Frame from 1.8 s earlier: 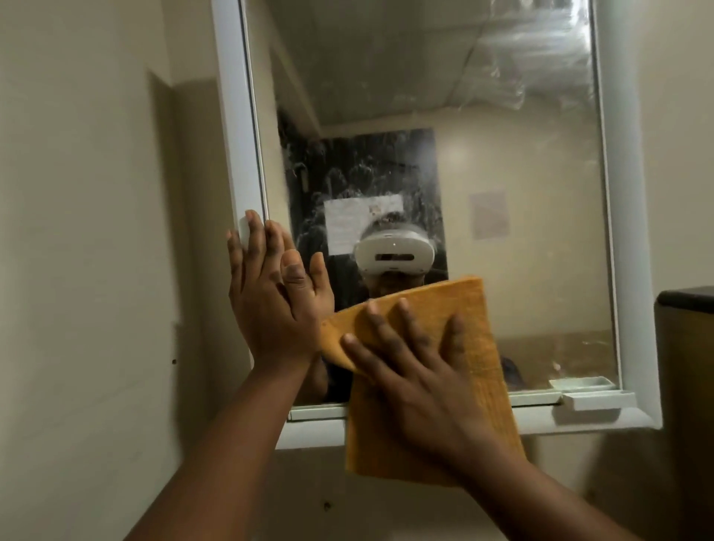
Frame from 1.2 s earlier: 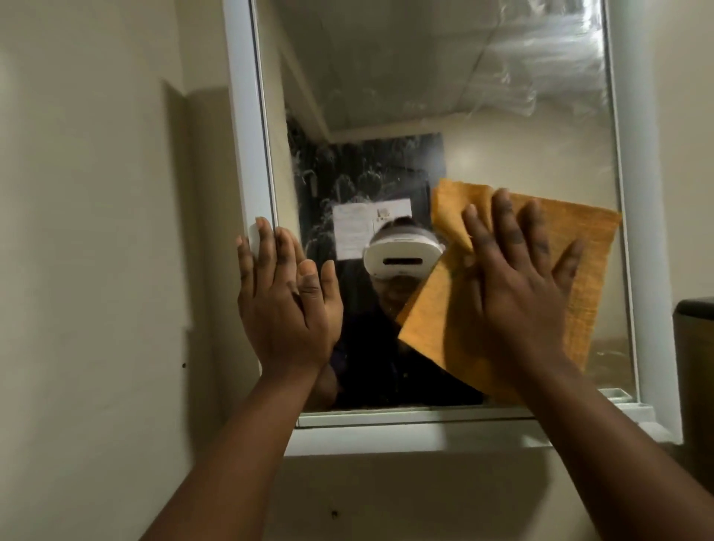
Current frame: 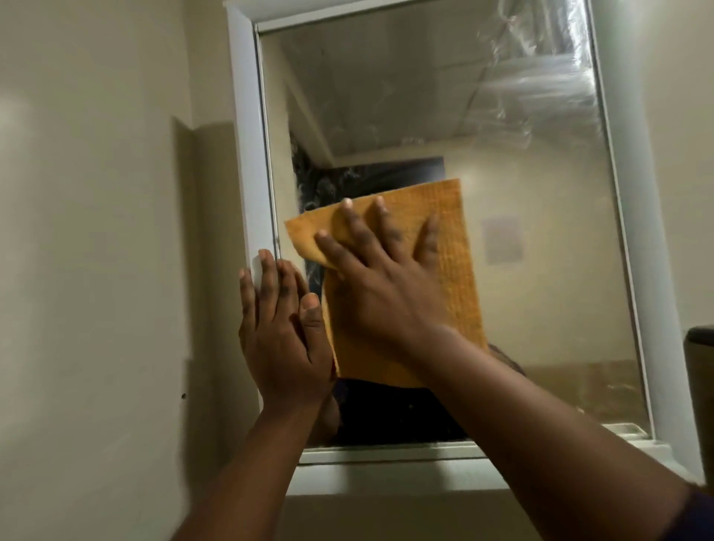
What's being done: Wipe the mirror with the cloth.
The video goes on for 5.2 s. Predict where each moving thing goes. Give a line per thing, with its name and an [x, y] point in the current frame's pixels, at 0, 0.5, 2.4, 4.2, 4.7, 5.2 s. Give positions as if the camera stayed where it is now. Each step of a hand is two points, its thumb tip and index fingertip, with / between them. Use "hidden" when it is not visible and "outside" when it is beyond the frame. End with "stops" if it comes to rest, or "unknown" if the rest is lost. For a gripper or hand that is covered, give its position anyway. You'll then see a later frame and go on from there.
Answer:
orange cleaning cloth: [395, 286] [473, 174] [507, 107] hidden hidden [581, 358]
left hand: [305, 289]/[281, 257] [318, 297]/[274, 260] [328, 275]/[277, 237] [344, 258]/[294, 229] unknown
right hand: [332, 282]/[324, 225] [418, 142]/[414, 91] [458, 80]/[455, 28] unknown

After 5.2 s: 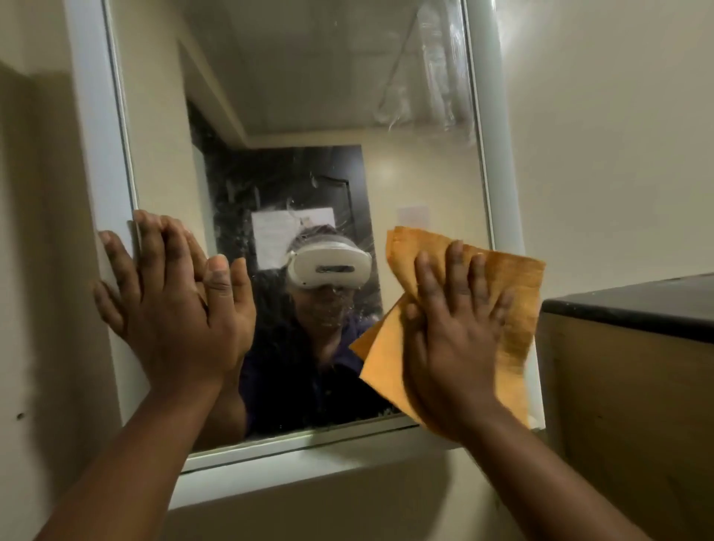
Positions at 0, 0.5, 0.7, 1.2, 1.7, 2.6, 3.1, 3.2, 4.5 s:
orange cleaning cloth: [454, 332] [430, 353] [466, 340] [344, 392] [332, 458] [435, 467] [470, 460] [474, 460] [512, 363]
left hand: [224, 264]/[166, 222] [213, 278]/[161, 229] [217, 297]/[162, 246] [204, 333]/[172, 285] [186, 338]/[169, 291] [270, 380]/[227, 333] [254, 423]/[180, 391] [262, 432]/[190, 401] [322, 453]/[263, 408]
right hand: [407, 299]/[424, 246] [382, 330]/[369, 278] [422, 315]/[419, 259] [290, 370]/[290, 316] [284, 466]/[248, 409] [375, 502]/[362, 421] [441, 456]/[417, 390] [442, 452]/[424, 386] [496, 317]/[484, 281]

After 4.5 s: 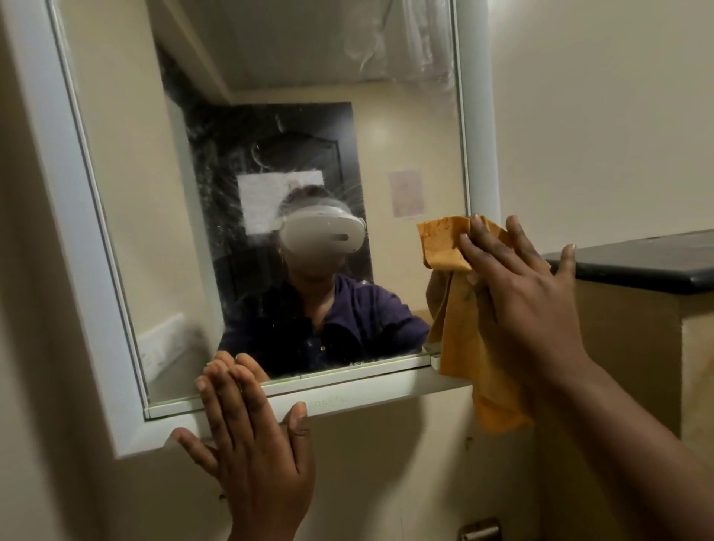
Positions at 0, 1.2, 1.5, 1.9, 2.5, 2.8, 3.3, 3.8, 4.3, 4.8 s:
orange cleaning cloth: [480, 315] [408, 287] [466, 277] [373, 256] [459, 217] [482, 257] [470, 171] [427, 150] [450, 144] [453, 247]
left hand: [293, 399]/[235, 359] [354, 406]/[304, 358] [345, 397]/[303, 350] [354, 408]/[307, 359] [372, 397]/[333, 346] [386, 382]/[354, 333] [360, 346]/[349, 311] [357, 325]/[325, 281] [376, 355]/[335, 297] [364, 349]/[322, 291]
right hand: [466, 269]/[458, 235] [356, 290]/[339, 235] [420, 250]/[429, 195] [312, 272]/[285, 213] [408, 188]/[406, 139] [428, 229]/[429, 186] [421, 137]/[420, 90] [366, 117]/[364, 60] [410, 101]/[412, 48] [395, 218]/[399, 175]

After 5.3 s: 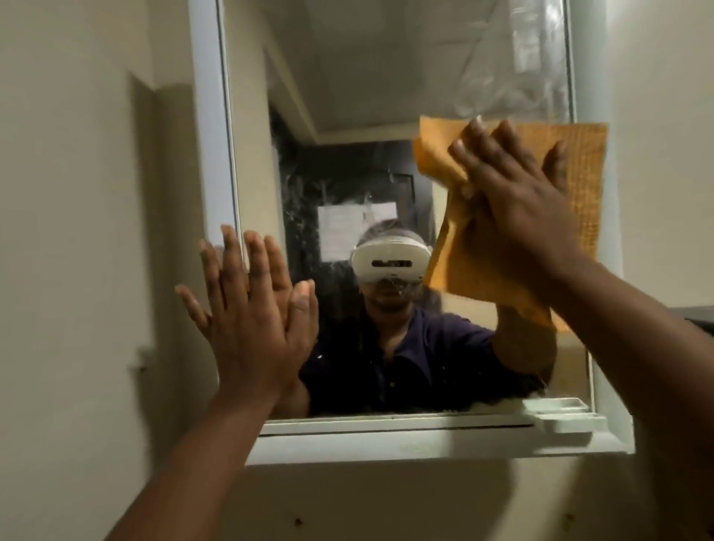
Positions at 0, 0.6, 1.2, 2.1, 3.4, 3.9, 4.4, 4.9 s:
orange cleaning cloth: [513, 214] [384, 217] [466, 125] [520, 113] [566, 274] [450, 329] [493, 374] [373, 436]
left hand: [298, 284]/[255, 238] [259, 216]/[234, 177] [251, 96]/[225, 49] [390, 81]/[364, 19] [423, 175]/[401, 118] [396, 184]/[370, 129] [374, 209]/[352, 149] [321, 221]/[295, 161]
right hand: [460, 190]/[460, 137] [317, 199]/[307, 146] [420, 72]/[425, 23] [475, 56]/[478, 7] [536, 229]/[557, 174] [392, 318]/[380, 268] [460, 348]/[460, 292] [320, 458]/[304, 376]

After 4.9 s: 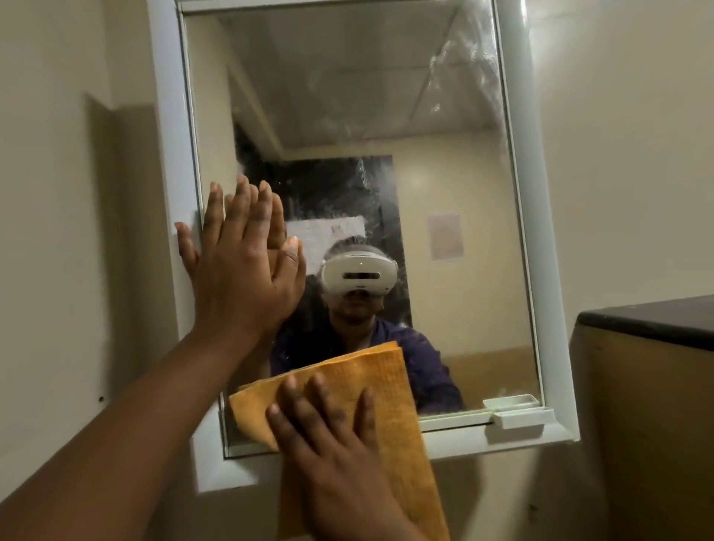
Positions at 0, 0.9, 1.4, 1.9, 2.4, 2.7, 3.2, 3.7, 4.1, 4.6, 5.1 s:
orange cleaning cloth: [346, 446] [308, 338] [358, 453] [452, 466] [489, 457] [545, 473] [587, 457] [543, 378] [537, 371] [541, 377] [549, 398]
left hand: [289, 239]/[262, 182] [237, 241]/[210, 192] [238, 307]/[205, 268] [292, 441]/[233, 397] [406, 486]/[352, 420] [453, 494]/[401, 421] [477, 492]/[428, 416] [481, 490]/[434, 415] [483, 490]/[440, 413] [497, 485]/[452, 409] [490, 488]/[450, 414]
right hand: [295, 474]/[276, 392] [247, 329]/[242, 273] [310, 471]/[279, 413] [394, 495]/[377, 421] [460, 476]/[433, 413] [540, 501]/[508, 441] [617, 463]/[579, 418] [531, 405]/[499, 387] [541, 380]/[518, 348] [532, 383]/[520, 370] [549, 435]/[533, 389]

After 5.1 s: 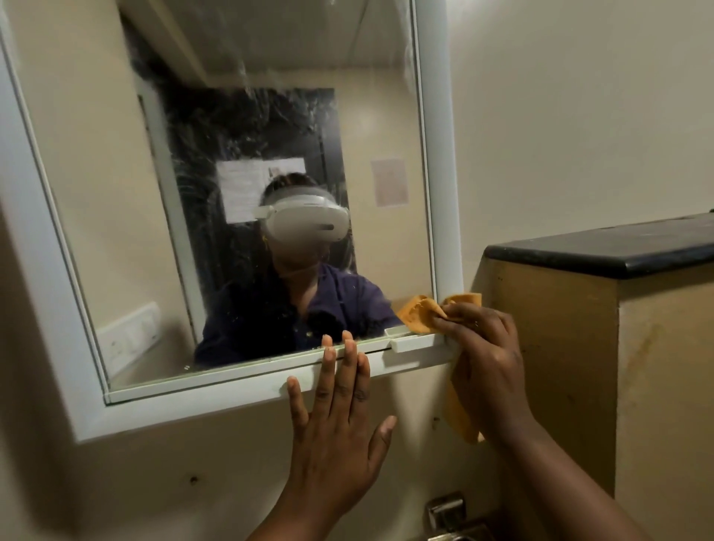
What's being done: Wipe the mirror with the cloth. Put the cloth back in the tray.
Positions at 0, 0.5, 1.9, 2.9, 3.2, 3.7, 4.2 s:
orange cleaning cloth: [446, 323] [446, 344] outside outside hidden hidden outside
left hand: [385, 405]/[353, 344] [355, 428]/[332, 365] outside outside unknown
right hand: [445, 357]/[432, 317] [461, 349]/[442, 323] outside outside unknown

